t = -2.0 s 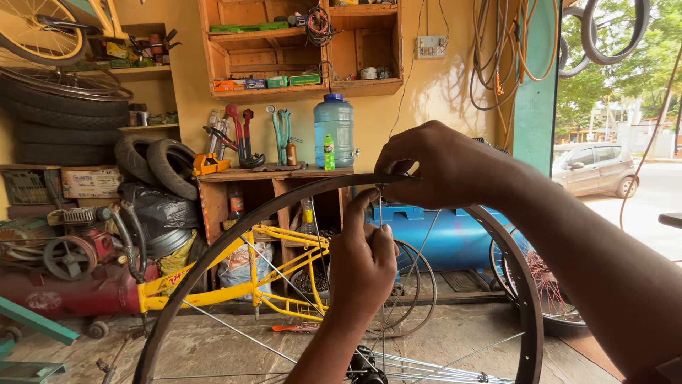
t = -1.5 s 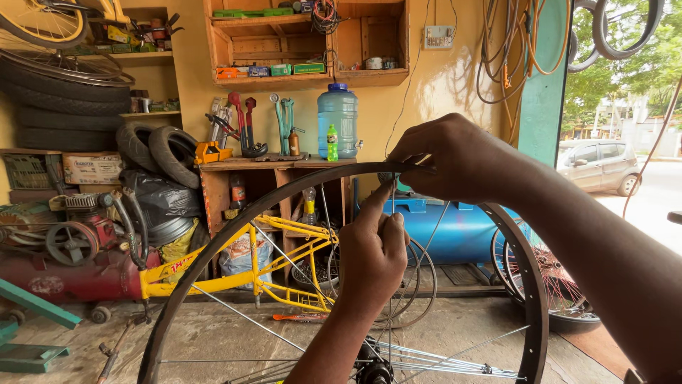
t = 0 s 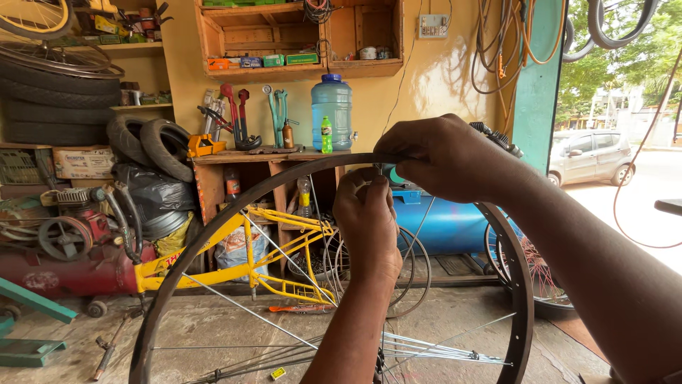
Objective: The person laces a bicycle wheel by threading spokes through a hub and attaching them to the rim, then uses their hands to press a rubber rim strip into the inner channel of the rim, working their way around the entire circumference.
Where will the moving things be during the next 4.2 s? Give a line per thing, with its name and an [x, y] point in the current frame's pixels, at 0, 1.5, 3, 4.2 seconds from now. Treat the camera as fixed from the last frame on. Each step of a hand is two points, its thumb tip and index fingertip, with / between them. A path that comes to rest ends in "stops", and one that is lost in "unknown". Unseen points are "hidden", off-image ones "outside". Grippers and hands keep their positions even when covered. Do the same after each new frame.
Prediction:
black bicycle wheel with spokes: [339, 333] [345, 335] [355, 312] [350, 312]
left hand: [385, 172]/[383, 176] [390, 164]/[397, 169] [397, 187]/[411, 195] [402, 205]/[416, 210]
right hand: [403, 168]/[385, 154] [414, 168]/[387, 138] [405, 355]/[404, 351] [394, 339]/[396, 360]

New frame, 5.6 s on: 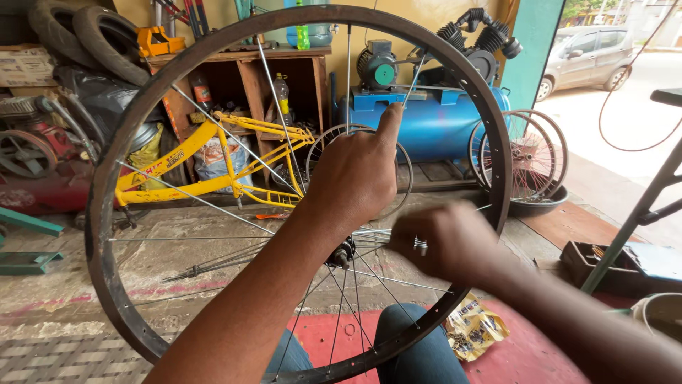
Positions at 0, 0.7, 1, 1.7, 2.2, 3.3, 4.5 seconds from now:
black bicycle wheel with spokes: [309, 205] [308, 205] [310, 208] [307, 212] [308, 213] [309, 212] [300, 226]
left hand: [382, 158]/[393, 102] [379, 155]/[388, 97] [378, 154]/[388, 99] [414, 199]/[388, 175] [401, 184]/[391, 170] [412, 178]/[388, 165] [397, 51]/[396, 43]
right hand: [388, 249]/[399, 243] [395, 239]/[383, 218] [395, 237]/[363, 229] [440, 132]/[438, 130] [432, 131]/[444, 117] [431, 133]/[436, 117] [415, 124]/[417, 120]

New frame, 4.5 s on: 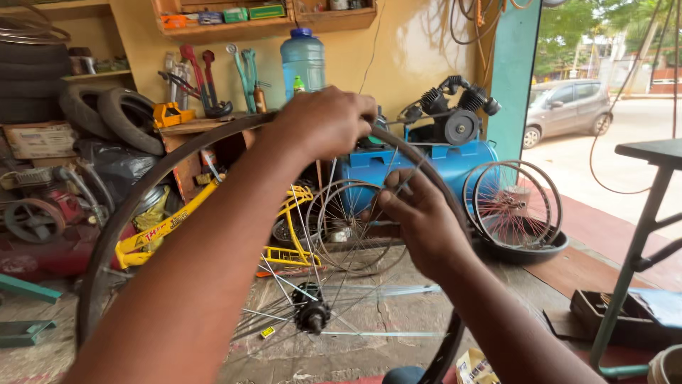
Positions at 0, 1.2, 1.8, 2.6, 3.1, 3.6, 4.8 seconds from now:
black bicycle wheel with spokes: [288, 288] [298, 278] [300, 279] [302, 277] [298, 278] [297, 280] [303, 278]
left hand: [368, 131]/[367, 123] [282, 148]/[280, 137] [311, 152]/[321, 161] [341, 169]/[342, 178] [324, 128]/[332, 145] [325, 151]/[331, 144] [332, 154]/[323, 138]
right hand: [387, 190]/[389, 187] [342, 159]/[370, 106] [339, 144]/[353, 127] [346, 143]/[355, 121] [333, 137]/[344, 124] [331, 141]/[364, 107] [336, 136]/[338, 105]

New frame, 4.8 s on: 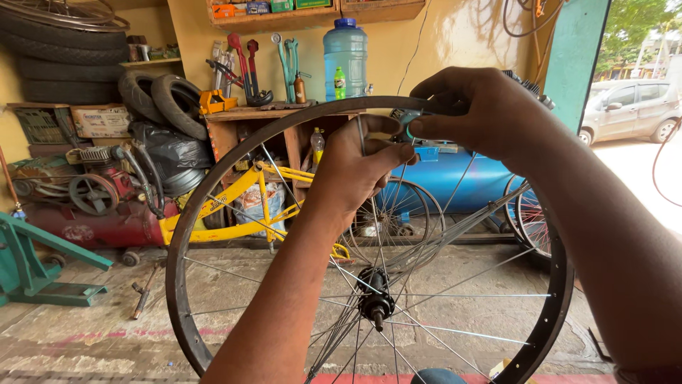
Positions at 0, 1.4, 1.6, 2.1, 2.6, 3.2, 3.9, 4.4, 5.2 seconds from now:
black bicycle wheel with spokes: [371, 272] [365, 273] [366, 274] [362, 274] [369, 269] [266, 170] [281, 218] [327, 248] [360, 295]
left hand: [410, 150]/[400, 134] [404, 147]/[401, 130] [405, 147]/[403, 130] [399, 145]/[394, 125] [355, 133]/[358, 106] [266, 11]/[278, 61] [275, 169]/[276, 182] [320, 215]/[318, 230] [364, 256]/[372, 267]
right hand: [416, 132]/[417, 100] [430, 126]/[416, 112] [430, 124]/[415, 112] [425, 124]/[410, 114] [430, 119]/[425, 105] [396, 55]/[400, 29] [416, 283]/[417, 279] [444, 337]/[441, 339] [487, 325]/[488, 331]

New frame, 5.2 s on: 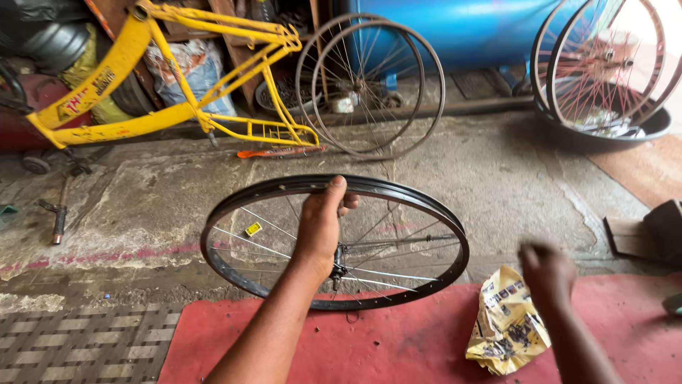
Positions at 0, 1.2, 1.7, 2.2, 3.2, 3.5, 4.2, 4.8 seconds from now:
black bicycle wheel with spokes: [335, 245] [309, 257] [307, 260] [309, 258] [319, 253] [320, 253] [322, 250] [326, 250]
left hand: [337, 179]/[353, 194] [264, 194]/[271, 204] [264, 194]/[272, 205] [271, 191]/[276, 203] [298, 186]/[304, 197] [302, 187]/[310, 197] [307, 185]/[316, 197] [313, 184]/[324, 197]
right hand: [524, 248]/[522, 253] [344, 217]/[335, 211] [338, 218]/[329, 213] [341, 214]/[335, 205] [364, 197]/[388, 207] [365, 199]/[384, 200] [368, 189]/[381, 195] [378, 187]/[406, 200]

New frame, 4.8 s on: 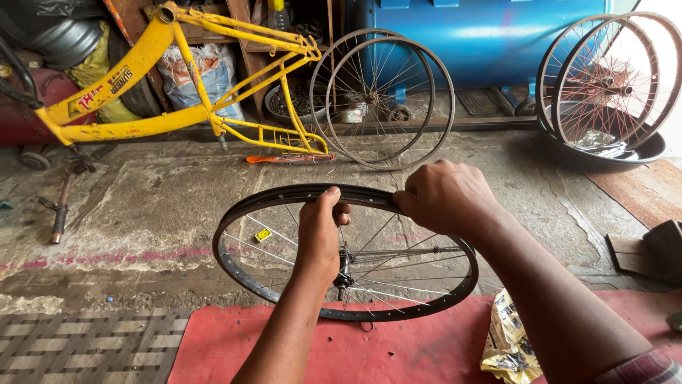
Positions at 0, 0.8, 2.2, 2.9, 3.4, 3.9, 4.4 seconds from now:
black bicycle wheel with spokes: [345, 256] [345, 244] [359, 262] [360, 282] stops
left hand: [334, 190]/[344, 204] [373, 180]/[379, 193] [390, 217]/[398, 235] [356, 215]/[369, 228] [363, 212]/[377, 231] [365, 210]/[377, 221] [366, 208]/[380, 223]
right hand: [400, 196]/[427, 210] [503, 211]/[510, 216] [513, 239]/[507, 236] [373, 216]/[368, 209] [375, 219]/[372, 212] stops

